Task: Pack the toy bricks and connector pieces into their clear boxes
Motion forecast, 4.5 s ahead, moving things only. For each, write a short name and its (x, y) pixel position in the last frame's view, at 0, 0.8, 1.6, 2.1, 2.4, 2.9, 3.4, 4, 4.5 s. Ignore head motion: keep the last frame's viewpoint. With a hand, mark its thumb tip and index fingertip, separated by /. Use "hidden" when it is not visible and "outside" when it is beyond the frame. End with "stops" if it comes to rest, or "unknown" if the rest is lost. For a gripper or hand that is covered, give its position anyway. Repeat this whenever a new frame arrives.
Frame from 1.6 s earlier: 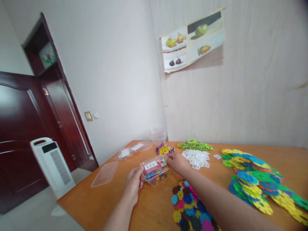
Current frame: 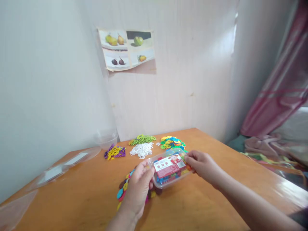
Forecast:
clear lidded box of toy bricks with red label: (170, 169) (189, 179) (188, 180) (188, 180) (190, 180) (200, 176) (198, 176) (192, 177) (193, 177)
left hand: (155, 167)/(153, 160) (180, 172)/(177, 168) (177, 164)/(174, 170) (176, 165)/(176, 170) (184, 163)/(180, 154) (202, 177)/(192, 162) (202, 177)/(191, 162) (178, 161)/(177, 159) (178, 160)/(174, 164)
right hand: (185, 159)/(186, 163) (197, 196)/(182, 165) (196, 192)/(182, 168) (197, 195)/(182, 168) (197, 196)/(182, 169) (211, 149)/(203, 148) (206, 162)/(198, 158) (204, 163)/(198, 160) (206, 163)/(199, 160)

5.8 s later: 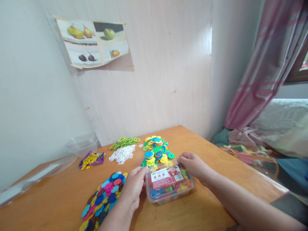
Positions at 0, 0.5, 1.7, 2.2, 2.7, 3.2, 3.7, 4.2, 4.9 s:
left hand: (149, 168)/(148, 175) (150, 169)/(149, 175) (149, 180)/(145, 198) (152, 190)/(147, 206) (150, 189)/(147, 185) (177, 183)/(169, 163) (179, 187)/(170, 165) (181, 189)/(171, 166) (183, 188)/(171, 166)
right hand: (178, 160)/(181, 165) (178, 160)/(180, 166) (179, 161)/(180, 166) (179, 161)/(180, 166) (179, 161)/(179, 166) (178, 161)/(179, 166) (175, 161)/(173, 166) (175, 166)/(170, 162) (184, 164)/(183, 167)

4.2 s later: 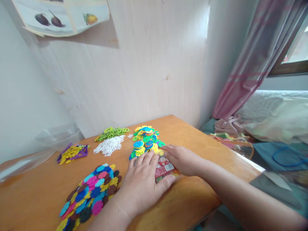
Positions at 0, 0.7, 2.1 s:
left hand: (170, 178)/(161, 155) (172, 177)/(161, 155) (147, 161)/(143, 171)
right hand: (165, 155)/(160, 152) (174, 153)/(173, 155) (177, 146)/(175, 148)

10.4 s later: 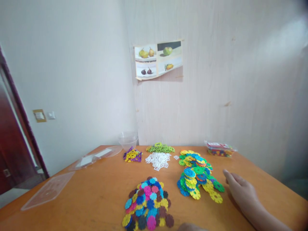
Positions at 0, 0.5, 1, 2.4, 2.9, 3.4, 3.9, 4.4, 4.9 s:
right hand: (224, 173)/(224, 182) (223, 174)/(224, 179) (223, 172)/(224, 179) (221, 172)/(221, 178) (184, 191)/(194, 204) (175, 201)/(184, 214) (173, 201)/(181, 213) (168, 188)/(174, 199) (163, 186)/(168, 196)

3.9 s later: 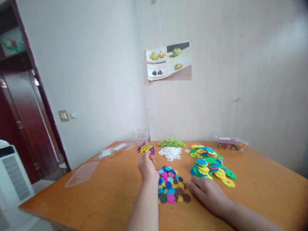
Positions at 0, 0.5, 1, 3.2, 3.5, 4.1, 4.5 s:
left hand: (149, 152)/(150, 155) (150, 152)/(152, 156) (141, 141)/(142, 144) (143, 134)/(143, 135) (143, 132)/(142, 134) (140, 129)/(140, 130) (143, 133)/(142, 135)
right hand: (189, 183)/(196, 193) (182, 173)/(188, 183) (178, 172)/(182, 181) unknown

